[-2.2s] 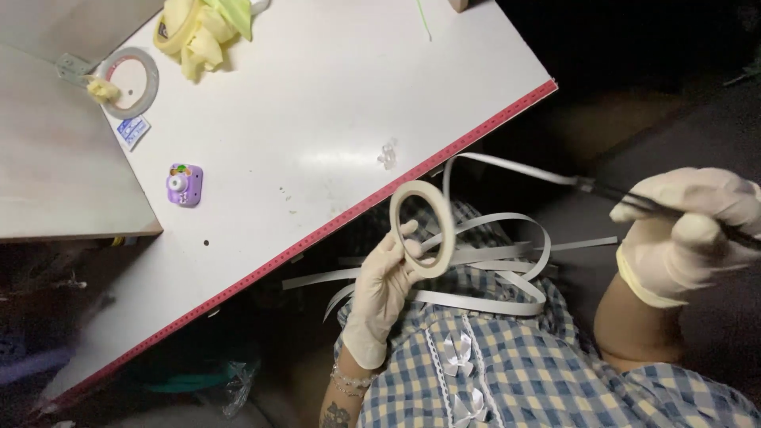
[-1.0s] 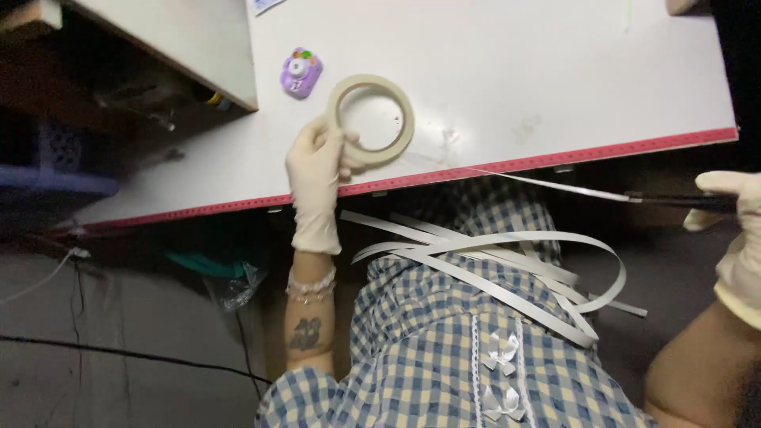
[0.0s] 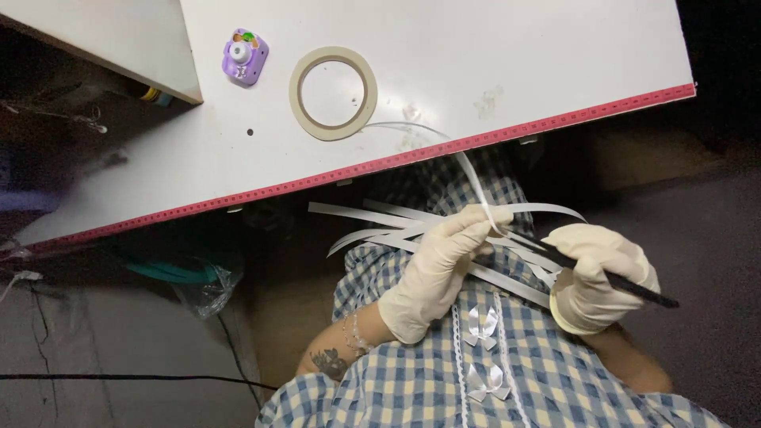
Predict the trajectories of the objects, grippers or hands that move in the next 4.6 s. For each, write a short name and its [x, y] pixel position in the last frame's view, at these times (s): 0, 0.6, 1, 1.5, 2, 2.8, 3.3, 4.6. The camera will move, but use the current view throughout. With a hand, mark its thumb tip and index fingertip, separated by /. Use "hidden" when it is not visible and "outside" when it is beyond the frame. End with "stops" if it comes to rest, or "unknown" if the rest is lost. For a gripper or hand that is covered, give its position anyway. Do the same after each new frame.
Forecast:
roll of thin white tape: [333, 93] [333, 93] [333, 93] [333, 93] [342, 102] [379, 74] [560, 149] [628, 173]
black tweezers: [594, 271] [605, 239] [592, 238] [612, 223] [698, 184] [640, 186] [608, 186] [638, 203]
left hand: [490, 226]/[508, 214] [469, 234]/[464, 226] [480, 230]/[462, 235] [450, 189]/[425, 178] [368, 131]/[356, 118] [399, 136]/[386, 119] [487, 197]/[500, 191] [587, 231]/[588, 219]
right hand: [596, 261]/[582, 272] [599, 206]/[565, 230] [580, 218]/[558, 235] [647, 193]/[616, 216] [692, 181]/[656, 146] outside/[720, 201] [542, 184]/[557, 157] [566, 206]/[581, 196]

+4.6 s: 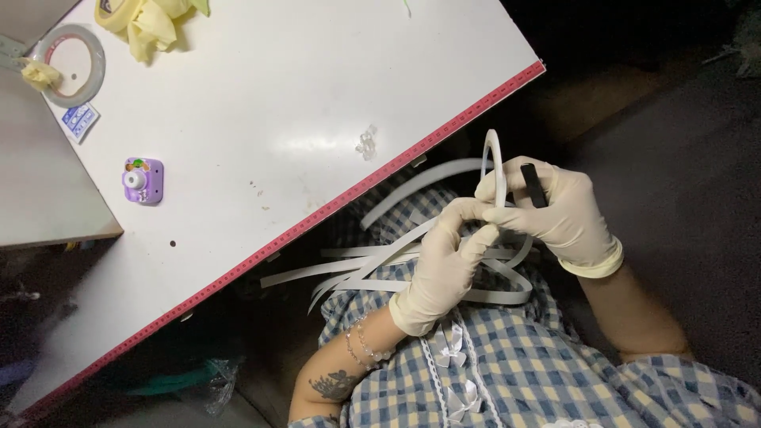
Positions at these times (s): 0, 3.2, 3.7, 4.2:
roll of thin white tape: [493, 178] [536, 171] [537, 162] [559, 141]
black tweezers: [534, 188] [605, 175] [610, 167] [636, 164]
right hand: [475, 212]/[485, 197] [561, 191]/[550, 179] [565, 182]/[552, 169] [600, 174]/[589, 164]

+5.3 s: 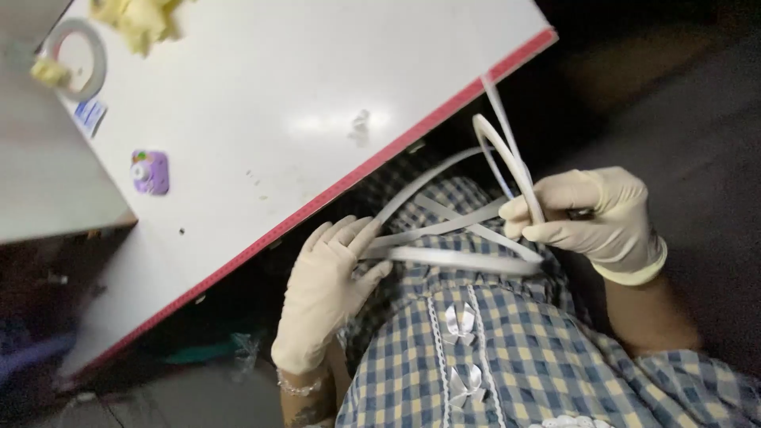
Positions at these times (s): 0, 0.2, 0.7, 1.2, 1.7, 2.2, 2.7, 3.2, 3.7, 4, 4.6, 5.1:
roll of thin white tape: [508, 172] [479, 189] [630, 118] outside outside outside outside outside [648, 84] [637, 85] stops
black tweezers: [579, 214] [542, 225] [698, 172] outside outside outside outside outside outside [660, 8] stops
left hand: [389, 264]/[380, 220] [385, 214]/[381, 192] [435, 14]/outside [453, 18]/outside [473, 30]/outside [482, 13]/outside [496, 0]/outside [502, 1]/outside outside outside [524, 68]/outside [516, 75]/[571, 1]
right hand: [523, 233]/[514, 200] [494, 239]/[489, 215] [632, 168]/[633, 149] outside outside outside outside outside [613, 16]/[609, 74] [599, 27]/[603, 72] [603, 23]/[605, 68] [603, 22]/[602, 68]

